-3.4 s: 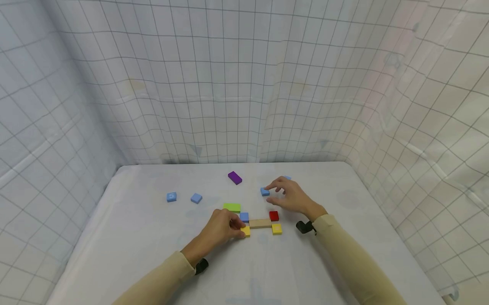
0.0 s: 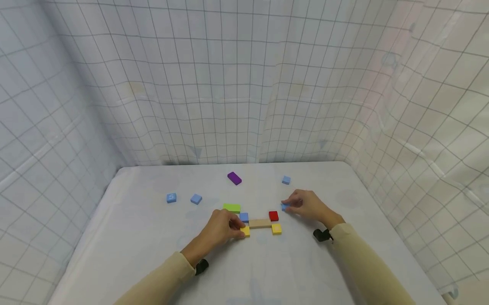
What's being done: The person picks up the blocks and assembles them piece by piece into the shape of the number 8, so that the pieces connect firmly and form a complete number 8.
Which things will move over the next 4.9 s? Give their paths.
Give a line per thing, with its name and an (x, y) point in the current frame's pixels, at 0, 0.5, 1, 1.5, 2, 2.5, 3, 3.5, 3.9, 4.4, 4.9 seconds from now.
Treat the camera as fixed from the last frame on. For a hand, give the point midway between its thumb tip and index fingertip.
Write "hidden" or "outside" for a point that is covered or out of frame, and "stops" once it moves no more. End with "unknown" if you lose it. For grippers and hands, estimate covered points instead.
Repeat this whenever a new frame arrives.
light blue square block: (285, 206) (290, 214) (291, 224) (290, 231) (287, 237) (282, 241) stops
right hand: (277, 207) (281, 215) (281, 225) (281, 233) (279, 239) (275, 243) stops

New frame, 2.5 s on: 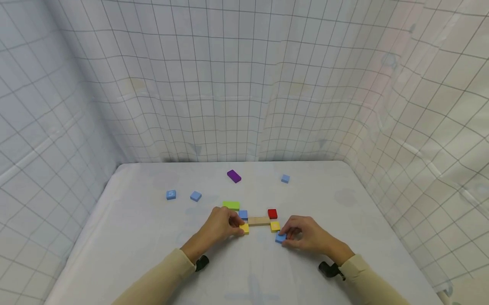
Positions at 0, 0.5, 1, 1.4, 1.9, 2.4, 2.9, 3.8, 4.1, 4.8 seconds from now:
left hand: (235, 230) (235, 230) (235, 230) (235, 230) (235, 230) (236, 230) (233, 226) (196, 196) (192, 196) (191, 198)

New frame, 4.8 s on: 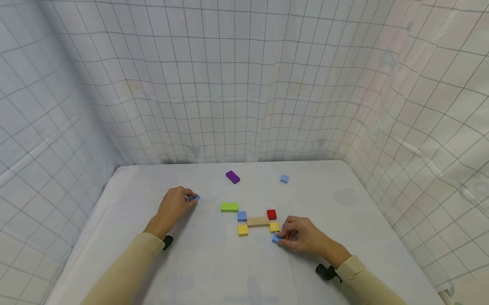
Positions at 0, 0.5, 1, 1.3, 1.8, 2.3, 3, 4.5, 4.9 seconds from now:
light blue square block: (194, 198) (196, 201) (199, 208) (202, 213) (208, 220) (215, 226) (224, 234) (241, 244) (242, 243)
left hand: (190, 200) (190, 204) (193, 211) (197, 216) (203, 223) (209, 230) (218, 238) (234, 246) (235, 244)

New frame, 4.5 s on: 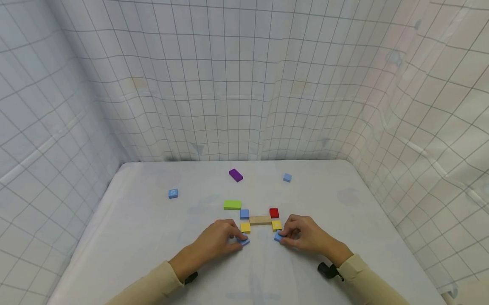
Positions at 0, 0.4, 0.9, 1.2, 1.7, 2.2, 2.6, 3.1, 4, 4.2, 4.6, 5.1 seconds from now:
left hand: (236, 243) (237, 241) (237, 242) (238, 243) (238, 243) (238, 244) (239, 243) (237, 239) (226, 209) (227, 206) stops

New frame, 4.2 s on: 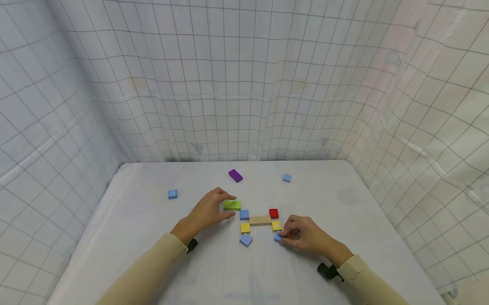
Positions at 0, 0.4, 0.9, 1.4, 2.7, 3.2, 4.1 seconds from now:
lime green rectangular block: (232, 205) (233, 204) (232, 205) (227, 206) (220, 229) (222, 239) (238, 254)
left hand: (227, 207) (228, 206) (227, 206) (222, 208) (214, 232) (216, 242) (231, 256)

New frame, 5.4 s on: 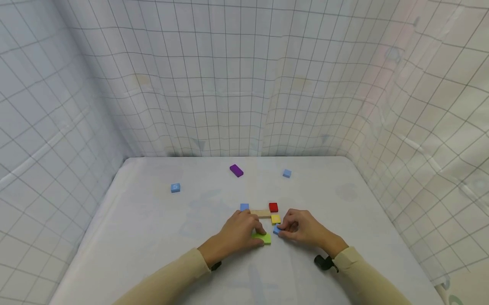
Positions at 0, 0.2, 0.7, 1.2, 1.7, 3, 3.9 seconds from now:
left hand: (257, 239) (257, 238) (258, 235) (258, 235) (258, 235) (239, 234) (246, 232)

